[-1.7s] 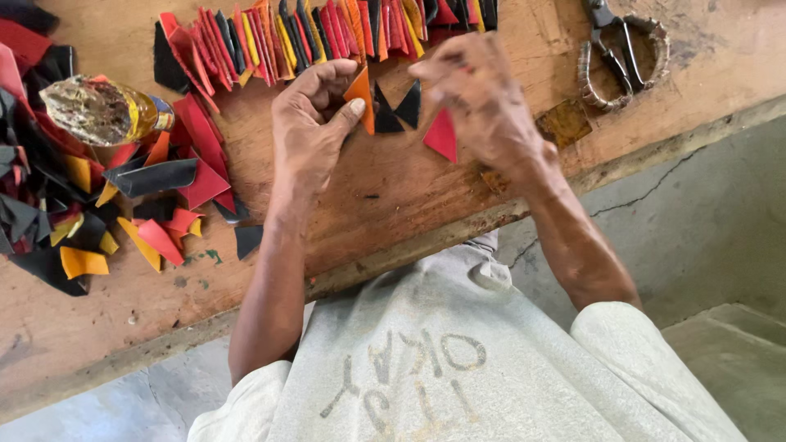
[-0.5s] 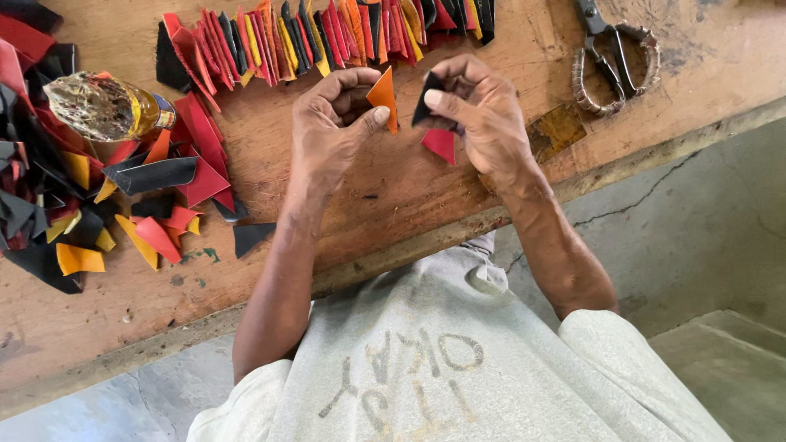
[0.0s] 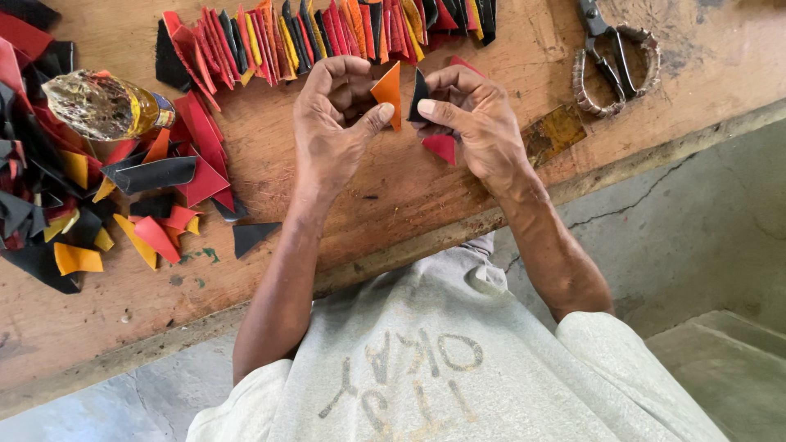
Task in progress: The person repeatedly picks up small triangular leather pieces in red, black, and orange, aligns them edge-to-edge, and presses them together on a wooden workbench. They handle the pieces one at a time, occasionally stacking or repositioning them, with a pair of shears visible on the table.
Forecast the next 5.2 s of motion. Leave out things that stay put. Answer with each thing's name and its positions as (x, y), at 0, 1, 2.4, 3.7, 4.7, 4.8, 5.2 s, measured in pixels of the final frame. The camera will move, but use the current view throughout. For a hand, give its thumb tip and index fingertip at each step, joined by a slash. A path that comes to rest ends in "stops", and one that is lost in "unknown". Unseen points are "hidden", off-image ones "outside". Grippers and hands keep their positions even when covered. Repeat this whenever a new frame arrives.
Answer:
orange leather triangle: (389, 92) (381, 92) (379, 101) (382, 100) (387, 114) stops
black leather triangle: (419, 96) (449, 97) (430, 93) (410, 102) (407, 112) stops
left hand: (392, 106)/(368, 68) (383, 105)/(360, 89) (384, 112)/(371, 87) (379, 96)/(378, 80) (386, 101)/(386, 87) stops
right hand: (425, 106)/(425, 88) (451, 104)/(456, 82) (430, 92)/(430, 72) (416, 106)/(416, 91) (408, 99)/(407, 88) stops

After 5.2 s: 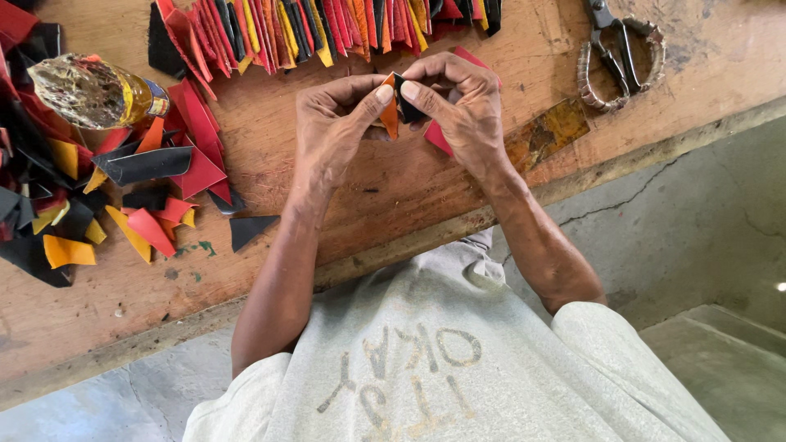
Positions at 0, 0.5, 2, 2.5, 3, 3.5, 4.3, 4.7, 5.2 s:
orange leather triangle: (388, 107) (388, 111) (391, 105) (393, 101) (394, 100) (393, 87) (383, 88) (376, 84) (403, 83)
black leather triangle: (409, 104) (411, 105) (418, 104) (413, 102) (414, 100) (414, 87) (563, 23) (462, 89) (426, 84)
left hand: (387, 93)/(387, 77) (387, 90)/(391, 82) (393, 97)/(397, 76) (395, 90)/(398, 72) (395, 91)/(396, 69) (396, 105)/(389, 57) (381, 106)/(382, 78) (389, 86)/(383, 70) (400, 91)/(391, 59)
right hand: (409, 88)/(408, 81) (407, 90)/(411, 80) (420, 94)/(418, 78) (414, 92)/(417, 78) (413, 91)/(416, 76) (422, 99)/(420, 65) (564, 16)/outside (460, 100)/(473, 76) (431, 93)/(437, 61)

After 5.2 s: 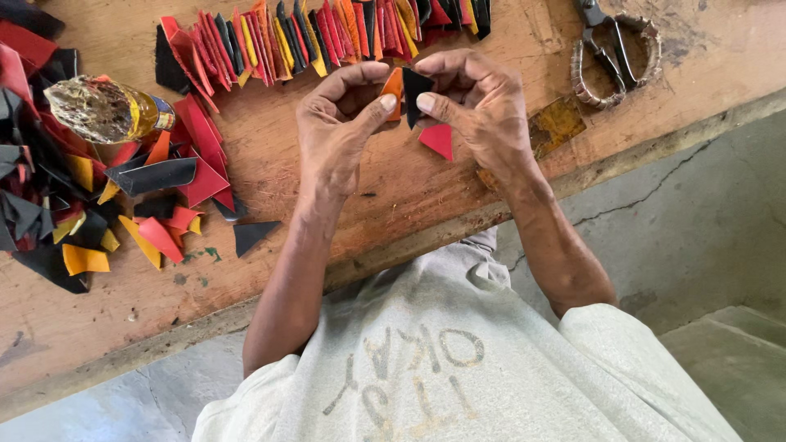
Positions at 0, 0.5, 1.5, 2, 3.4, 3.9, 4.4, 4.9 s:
orange leather triangle: (393, 92) (388, 93) (385, 104) (364, 97) (387, 99) (379, 110) stops
black leather triangle: (415, 92) (409, 90) (402, 99) (415, 89) (404, 96) (402, 100) stops
left hand: (391, 100)/(381, 70) (387, 101)/(381, 74) (384, 105)/(386, 90) (371, 98)/(357, 81) (387, 106)/(384, 76) (382, 93)/(382, 79) stops
right hand: (421, 100)/(424, 69) (414, 94)/(416, 69) (410, 104)/(411, 80) (419, 92)/(422, 72) (411, 99)/(412, 78) (408, 101)/(408, 81) stops

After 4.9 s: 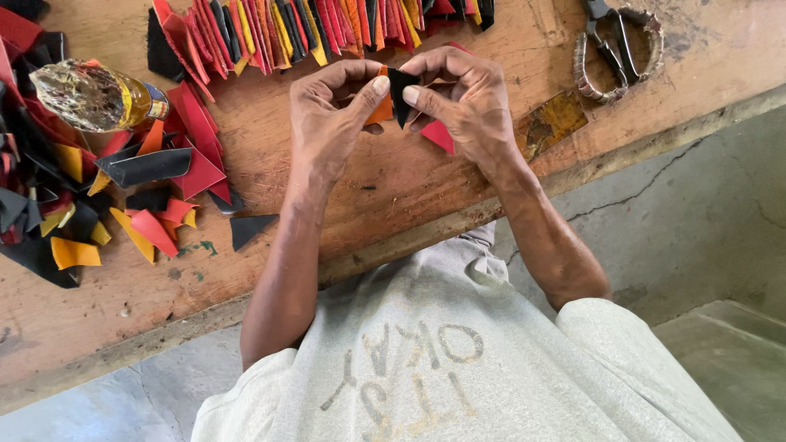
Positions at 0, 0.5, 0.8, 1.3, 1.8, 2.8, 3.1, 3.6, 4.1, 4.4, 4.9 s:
orange leather triangle: (381, 101) (382, 102) (383, 107) (391, 112) (400, 111) (393, 98) (396, 97) (395, 93) (394, 90) (396, 89) (389, 131)
black leather triangle: (400, 92) (400, 93) (402, 97) (412, 110) (420, 103) (412, 89) (414, 91) (412, 89) (412, 88) (414, 88) (408, 115)
left hand: (384, 81)/(383, 67) (385, 80)/(385, 68) (385, 82)/(386, 75) (390, 87)/(389, 78) (398, 93)/(399, 81) (396, 92)/(388, 53) (396, 94)/(384, 58) (404, 108)/(390, 49) (402, 101)/(383, 47) (403, 102)/(392, 63) (392, 105)/(394, 98)
right hand: (408, 90)/(408, 72) (408, 88)/(406, 72) (405, 89)/(403, 74) (403, 87)/(409, 82) (412, 82)/(416, 79) (415, 94)/(410, 69) (412, 95)/(414, 76) (419, 96)/(416, 72) (415, 92)/(417, 73) (421, 99)/(425, 78) (525, 171)/(538, 119)

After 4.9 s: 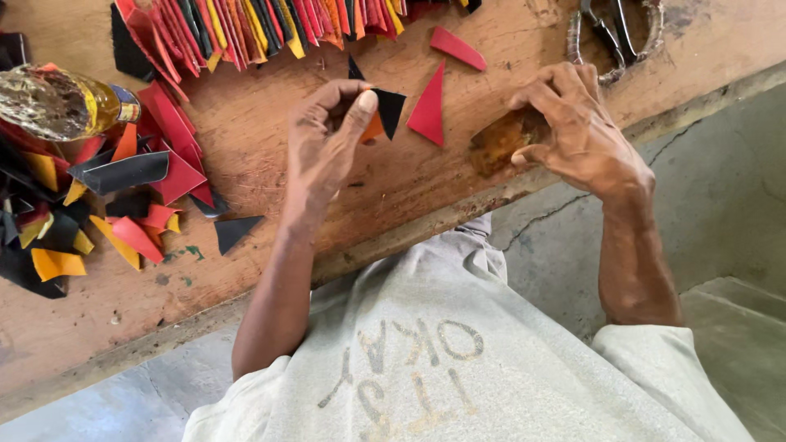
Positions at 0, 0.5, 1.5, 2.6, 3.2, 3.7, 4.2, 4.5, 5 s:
orange leather triangle: (371, 126) (335, 169) (349, 177) (366, 178) (367, 173) (369, 174) stops
black leather triangle: (389, 109) (349, 149) (359, 159) (350, 169) stops
amber rectangular plate: (518, 138) (379, 157) (362, 162) (358, 163) stops
red leather triangle: (429, 112) (424, 90) (415, 102) stops
left hand: (373, 99)/(375, 91) (327, 152)/(321, 135) (334, 161)/(331, 146) (363, 200)/(339, 152) (355, 203)/(336, 155) (353, 199)/(338, 156) (358, 206)/(339, 159) (354, 199)/(341, 159) (356, 201)/(337, 150)
right hand: (514, 162)/(525, 108) (374, 147)/(370, 133) (371, 195)/(360, 139) (379, 193)/(371, 136) (382, 189)/(371, 143) (387, 188)/(397, 159) (384, 188)/(394, 154) (381, 192)/(380, 145) (384, 190)/(373, 148)

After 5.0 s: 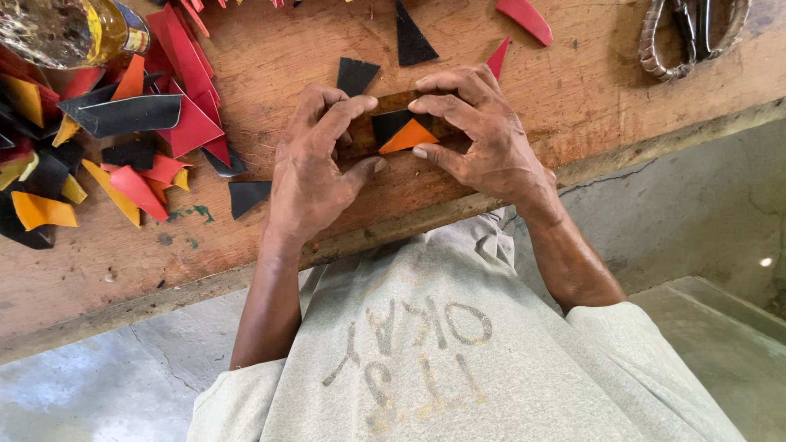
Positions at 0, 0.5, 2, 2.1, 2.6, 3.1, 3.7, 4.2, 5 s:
orange leather triangle: (409, 138) (410, 137) (389, 123) (390, 122) (400, 111) (414, 84) outside hidden hidden
black leather triangle: (388, 125) (390, 125) (406, 97) (410, 98) (421, 104) (435, 95) outside hidden hidden
amber rectangular plate: (407, 120) (408, 120) hidden hidden hidden (421, 122) (421, 122) (407, 104) (363, 144)
black four-sided leather scrap: (356, 76) (356, 76) (356, 76) (356, 76) (356, 76) (356, 76) (356, 76) (356, 76) (353, 94)
left hand: (384, 166)/(375, 103) (382, 170)/(373, 105) (402, 110)/(387, 61) (402, 109)/(387, 65) (397, 93)/(400, 78) (416, 98)/(418, 60) (375, 32)/outside (429, 149)/(434, 69) (343, 101)/(318, 70)
right hand: (415, 157)/(413, 108) (417, 158)/(415, 109) (426, 104)/(417, 71) (425, 107)/(419, 75) (419, 85)/(416, 79) (432, 72)/(431, 70) outside outside (378, 143)/(372, 101)

